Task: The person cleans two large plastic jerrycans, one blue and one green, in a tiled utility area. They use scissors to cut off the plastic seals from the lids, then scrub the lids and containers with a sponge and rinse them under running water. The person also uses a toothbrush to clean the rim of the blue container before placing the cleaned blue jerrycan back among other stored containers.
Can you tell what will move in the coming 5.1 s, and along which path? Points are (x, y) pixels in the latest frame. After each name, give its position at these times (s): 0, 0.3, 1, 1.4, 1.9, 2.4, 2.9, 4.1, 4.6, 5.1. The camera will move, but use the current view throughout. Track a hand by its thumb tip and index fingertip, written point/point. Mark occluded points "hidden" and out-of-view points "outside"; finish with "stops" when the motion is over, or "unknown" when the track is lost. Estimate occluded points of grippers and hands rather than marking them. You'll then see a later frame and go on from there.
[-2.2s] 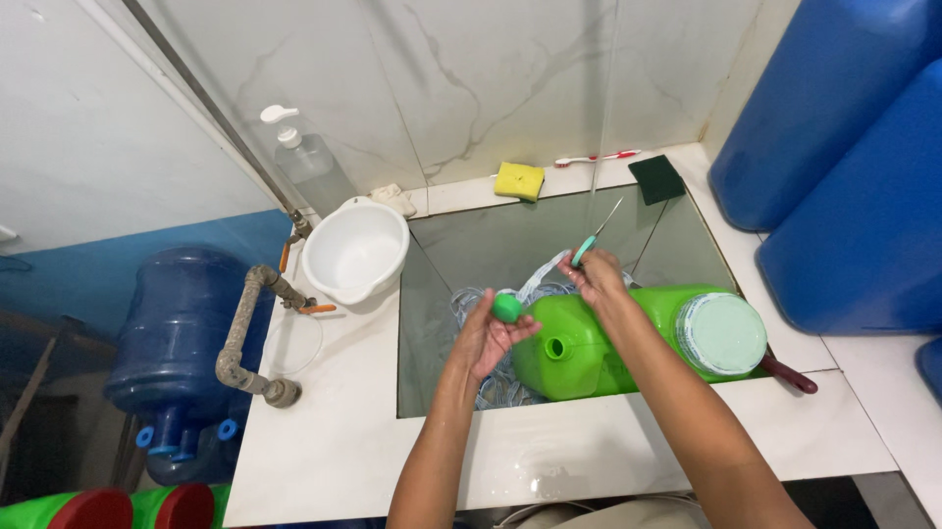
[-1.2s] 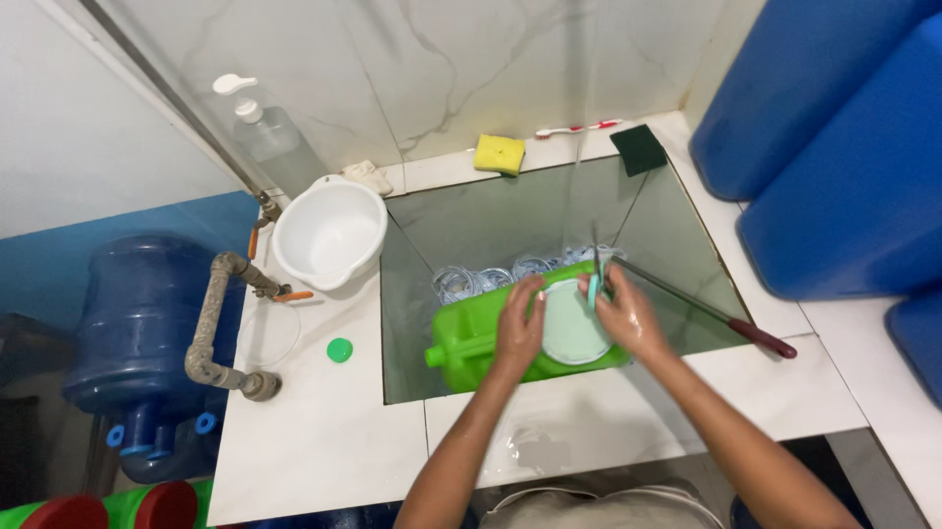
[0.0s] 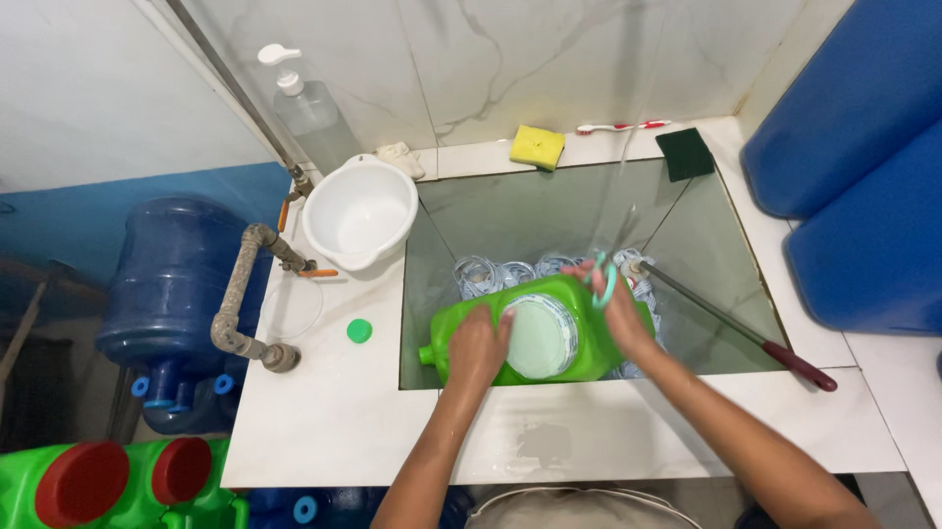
large green lid: (539, 336) (534, 339) (520, 280) (553, 261) (524, 281) (435, 233) (313, 191) (304, 189) (516, 211) (561, 216)
teal-handled scissors: (608, 269) (536, 295) (556, 301) (598, 243) (534, 253) (534, 186) (489, 170) (477, 154) stops
yellow and green sponge: (537, 147) (537, 147) (537, 147) (537, 147) (537, 147) (537, 147) (537, 147) (493, 171) (513, 143) (532, 197)
blue and white plastic lid seal: (548, 301) (514, 304) (505, 250) (543, 244) (506, 251) (511, 234) hidden hidden hidden hidden
left hand: (514, 316)/(494, 318) (526, 321)/(501, 311) (519, 267)/(508, 252) (571, 259)/(557, 240) (539, 257)/(527, 245) (423, 267)/(409, 256) (280, 211)/(289, 198) (266, 212)/(281, 195) (500, 166)/(512, 171) (530, 195)/(542, 192)
right hand: (597, 273)/(582, 269) (527, 298)/(533, 284) (570, 298)/(562, 335) (591, 251)/(593, 265) (558, 255)/(557, 234) (541, 196)/(544, 182) (497, 182)/(503, 166) (498, 171)/(484, 145) (519, 151)/(519, 134) (545, 209)/(546, 198)

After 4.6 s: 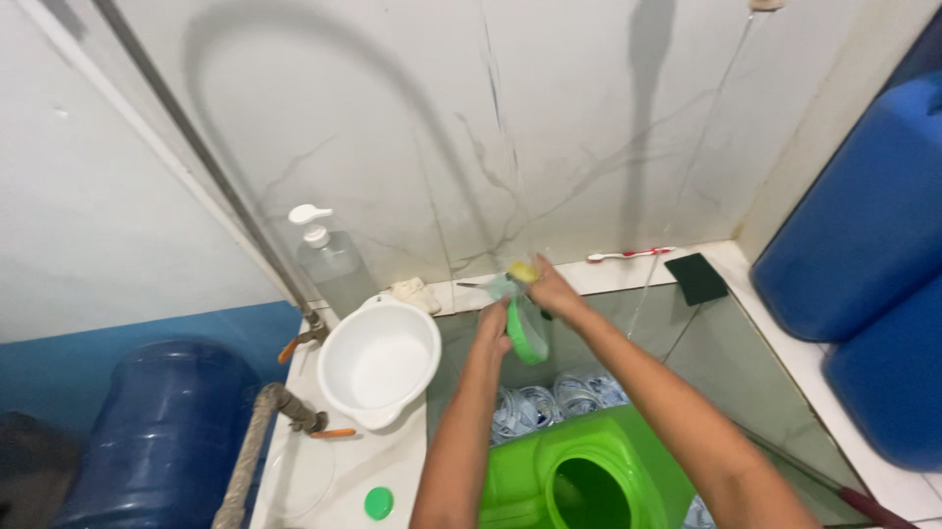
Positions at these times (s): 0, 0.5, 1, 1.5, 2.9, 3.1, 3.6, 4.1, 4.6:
large green lid: (527, 331) (579, 338) (542, 370) (507, 371) (413, 296) (473, 323) (542, 372) (517, 351) (506, 347)
yellow and green sponge: (525, 275) (554, 332) (532, 322) (510, 314) (419, 266) (483, 294) (502, 329) (553, 336) (516, 368)
left hand: (510, 292)/(522, 296) (549, 327)/(560, 323) (505, 329)/(546, 323) (515, 356)/(504, 345) (394, 281)/(393, 266) (448, 324)/(460, 306) (507, 350)/(525, 339) (476, 339)/(494, 329) (476, 320)/(515, 322)
right hand: (532, 283)/(529, 264) (567, 343)/(566, 331) (540, 317)/(536, 318) (509, 309)/(513, 316) (437, 255)/(425, 250) (478, 312)/(478, 294) (505, 332)/(504, 331) (547, 305)/(540, 324) (533, 362)/(528, 348)

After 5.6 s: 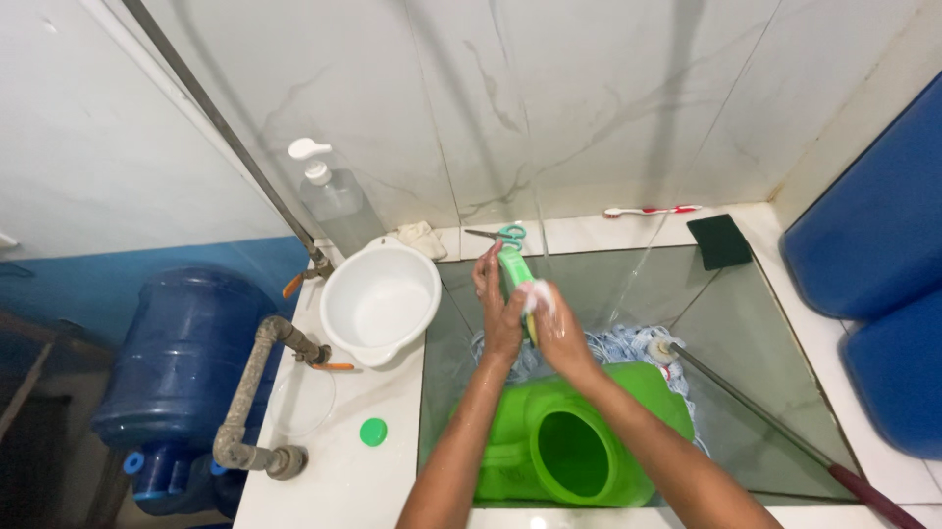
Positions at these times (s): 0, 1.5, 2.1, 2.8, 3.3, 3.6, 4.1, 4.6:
green plastic jerrycan: (577, 438) (565, 406) (583, 372) (562, 374) (540, 387) stops
large green lid: (517, 282) (352, 427) stops
yellow and green sponge: (531, 312) (572, 340) (563, 325) (553, 378) (543, 401) (600, 343) (615, 343) (574, 310)
left hand: (517, 279)/(490, 241) (549, 403)/(523, 388) (550, 327)/(531, 342) (510, 333)/(496, 350) (470, 352)/(465, 376) (471, 350)/(463, 374) stops
right hand: (537, 308)/(529, 296) (561, 351)/(571, 340) (583, 320)/(576, 306) (580, 412)/(558, 390) (560, 413)/(546, 398) (596, 345)/(601, 334) (606, 341)/(608, 348) (565, 335)/(566, 314)

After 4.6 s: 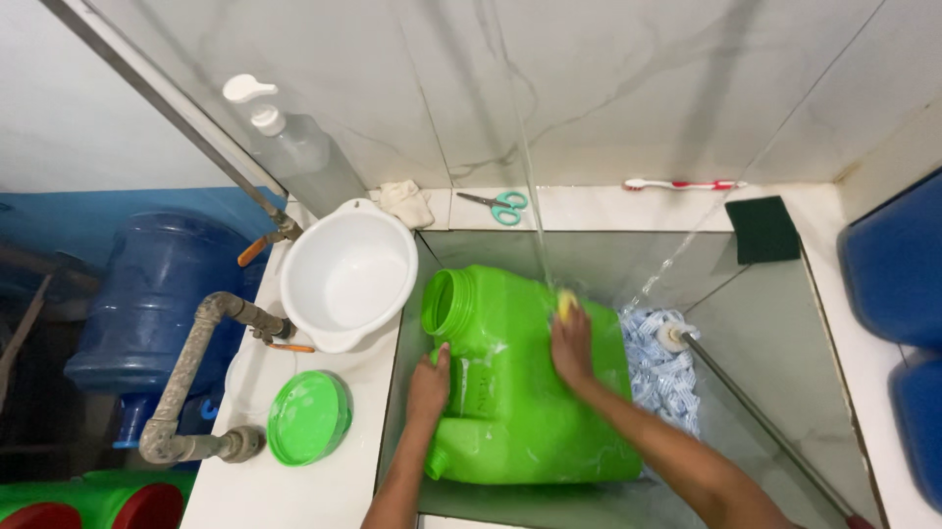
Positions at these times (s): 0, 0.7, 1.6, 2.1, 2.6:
green plastic jerrycan: (527, 379) (563, 404) (534, 401) (529, 390) (515, 388)
yellow and green sponge: (567, 304) (601, 273) (517, 281) (490, 316) (596, 314)
left hand: (443, 349)/(430, 363) (534, 375)/(517, 379) (477, 355)/(463, 331) (489, 355)/(478, 329) (461, 338)/(445, 322)
right hand: (553, 331)/(558, 308) (619, 289)/(614, 271) (501, 288)/(502, 284) (504, 318)/(504, 310) (592, 310)/(584, 317)

